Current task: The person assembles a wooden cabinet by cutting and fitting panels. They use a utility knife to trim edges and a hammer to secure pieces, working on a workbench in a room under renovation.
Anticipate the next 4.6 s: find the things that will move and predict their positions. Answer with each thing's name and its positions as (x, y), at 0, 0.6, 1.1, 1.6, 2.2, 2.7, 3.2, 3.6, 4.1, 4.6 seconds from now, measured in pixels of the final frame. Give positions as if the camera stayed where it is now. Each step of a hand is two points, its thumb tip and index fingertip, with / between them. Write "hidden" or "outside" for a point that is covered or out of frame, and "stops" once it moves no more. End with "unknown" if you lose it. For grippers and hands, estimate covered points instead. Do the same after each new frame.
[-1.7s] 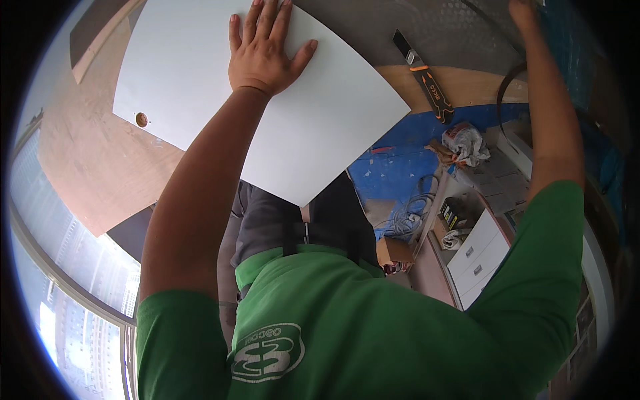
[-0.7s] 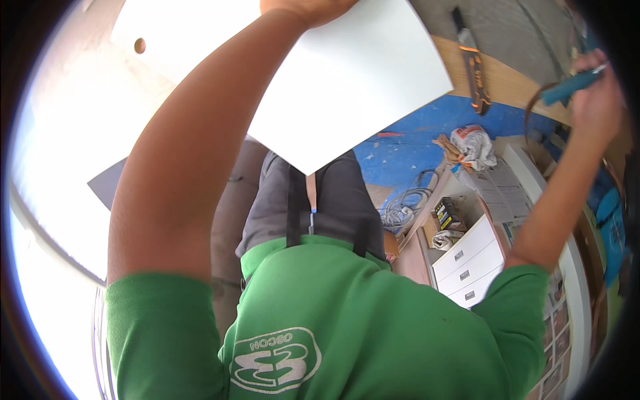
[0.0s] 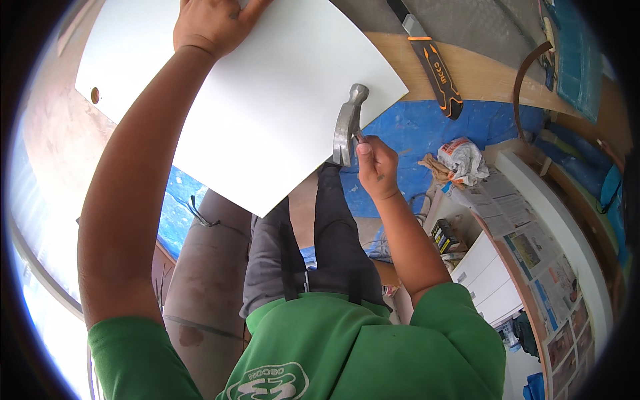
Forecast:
white and brown laminated panel: (230, 80) (233, 77) (236, 75) (238, 76) (235, 86) (232, 94) (230, 103) (232, 99) (235, 95) (237, 92)
claw hammer with teal handle: (357, 138) (405, 92) (416, 90) (380, 106) (363, 123) (286, 191) (261, 216) (261, 227) (280, 199) (360, 122)
right hand: (358, 142)/(357, 149) (401, 98)/(387, 113) (418, 100)/(398, 114) (379, 119)/(373, 129) (357, 138)/(353, 149) (288, 198)/(298, 203) (265, 218)/(278, 219) (268, 230)/(282, 228) (280, 205)/(294, 204) (361, 130)/(358, 141)

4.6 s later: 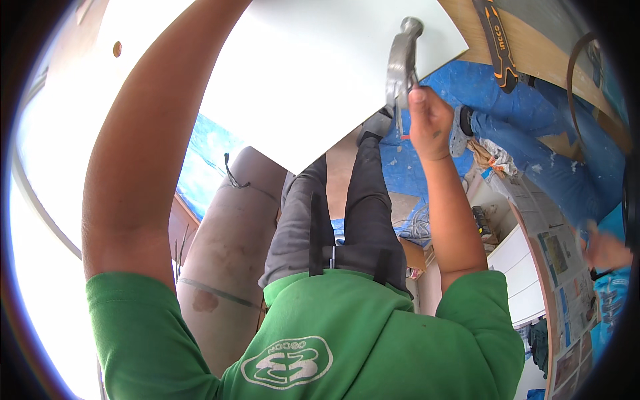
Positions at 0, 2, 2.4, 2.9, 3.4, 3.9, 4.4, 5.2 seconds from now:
white and brown laminated panel: (275, 40) (265, 25) (262, 13) (243, 14) hidden hidden hidden hidden
claw hammer with teal handle: (411, 82) (472, 129) (459, 144) (437, 114) hidden hidden hidden hidden
left hand: outside outside (235, 15)/(185, 2) (238, 126)/(248, 118) (67, 251)/(83, 207) unknown
right hand: (412, 90)/(407, 102) (469, 127)/(445, 138) (444, 131)/(431, 134) (429, 107)/(417, 80) unknown

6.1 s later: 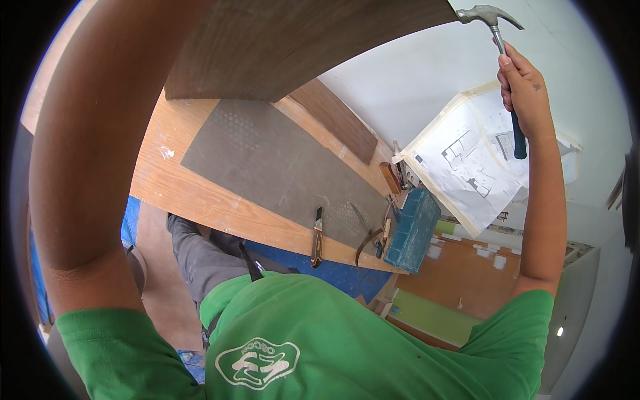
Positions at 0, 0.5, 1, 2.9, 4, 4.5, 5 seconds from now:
white and brown laminated panel: (265, 35) (266, 36) (263, 36) hidden outside (214, 6) (221, 1)
claw hammer with teal handle: (507, 68) (514, 60) (477, 43) (472, 34) hidden hidden hidden
right hand: (501, 55)/(494, 42) (508, 46)/(497, 42) (476, 34)/(469, 45) (471, 26)/(466, 44) unknown

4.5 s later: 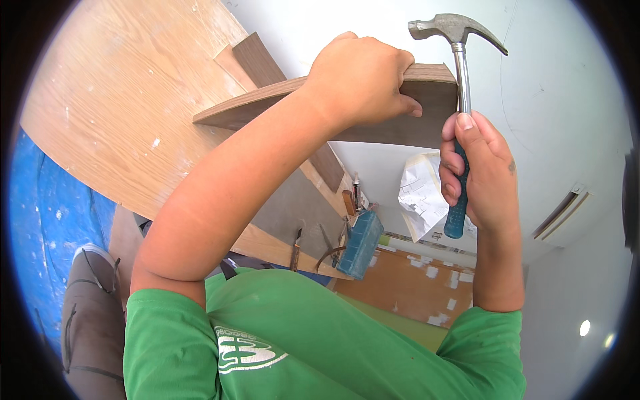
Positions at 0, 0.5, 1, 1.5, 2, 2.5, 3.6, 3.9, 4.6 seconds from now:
white and brown laminated panel: (325, 108) (325, 111) (334, 117) (309, 114) (279, 84) (248, 61) (226, 36) (230, 46) (316, 49)
claw hammer with teal handle: (464, 115) (462, 133) (448, 166) (405, 219) (308, 279) (324, 244) (321, 208) stops
left hand: (412, 111)/(384, 82) (411, 119)/(386, 90) (401, 125)/(380, 93) (383, 134)/(373, 109) (386, 112)/(465, 73) (411, 124)/(446, 108) (404, 108)/(411, 89) (409, 122)/(419, 109) (449, 126)/(453, 118)
right hand: (461, 112)/(447, 135) (461, 135)/(450, 159) (445, 166)/(440, 179) (401, 218)/(396, 225) (299, 273)/(296, 281) (318, 244)/(317, 245) (314, 211)/(320, 210) stops

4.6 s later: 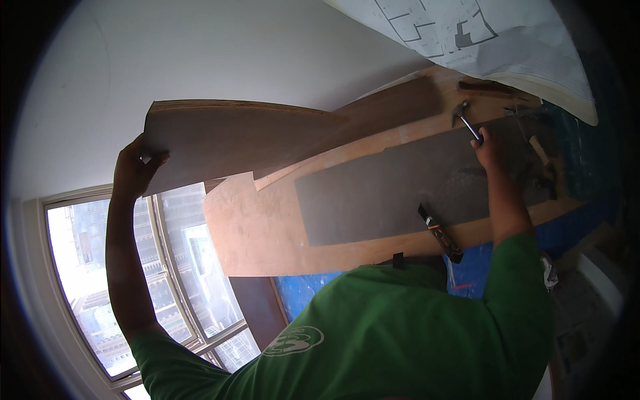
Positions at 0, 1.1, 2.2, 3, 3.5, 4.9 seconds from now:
white and brown laminated panel: (240, 138) (255, 87) (263, 83) (264, 94) stops
claw hammer with teal handle: (473, 130) hidden (480, 137) (474, 129) (478, 145) (478, 145)
black and orange utility knife: (440, 234) (440, 234) (440, 234) (440, 234) (440, 234) (481, 234)
left hand: (164, 157)/(160, 143) (206, 68)/(199, 49) (230, 4)/(220, 10) (274, 87)/(252, 73) (342, 288)/(341, 290) (333, 286)/(332, 281)
right hand: (474, 143)/(481, 133) (477, 143)/(486, 129) (478, 145)/(489, 132) (475, 142)/(482, 133) (464, 199)/(474, 208) (475, 235)/(483, 236)

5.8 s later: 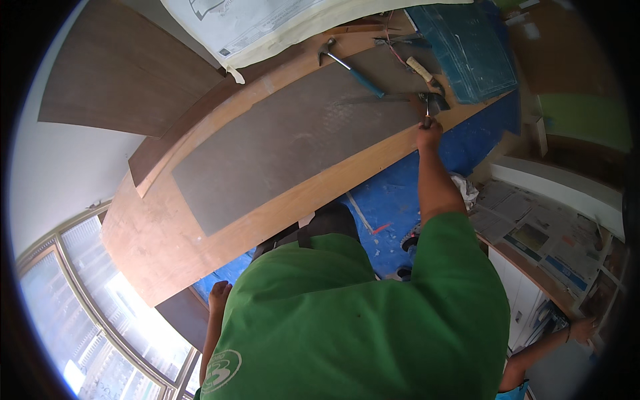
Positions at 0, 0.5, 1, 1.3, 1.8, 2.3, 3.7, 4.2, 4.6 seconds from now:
black and orange utility knife: (428, 120) (464, 136) (353, 172) (377, 128) (376, 113) stops
curved brown edge banding strip: (422, 105) (454, 148) (328, 169) (255, 190) (240, 203) (262, 193) (312, 86) (274, 91) hidden
left hand: (230, 286)/(225, 283) (247, 240)/(241, 231) (309, 197)/(301, 178) (255, 214)/(246, 210) (241, 223)/(232, 219) (267, 212)/(258, 200) (248, 266)/(238, 258) (251, 269)/(240, 263) (249, 266)/(249, 271)
right hand: (421, 121)/(428, 119) (451, 136)/(453, 139) (347, 148)/(340, 145) (374, 138)/(383, 131) (379, 121)/(385, 112) (245, 189)/(237, 173) (331, 74)/(333, 73) (352, 77)/(349, 82) (382, 85)/(385, 96)

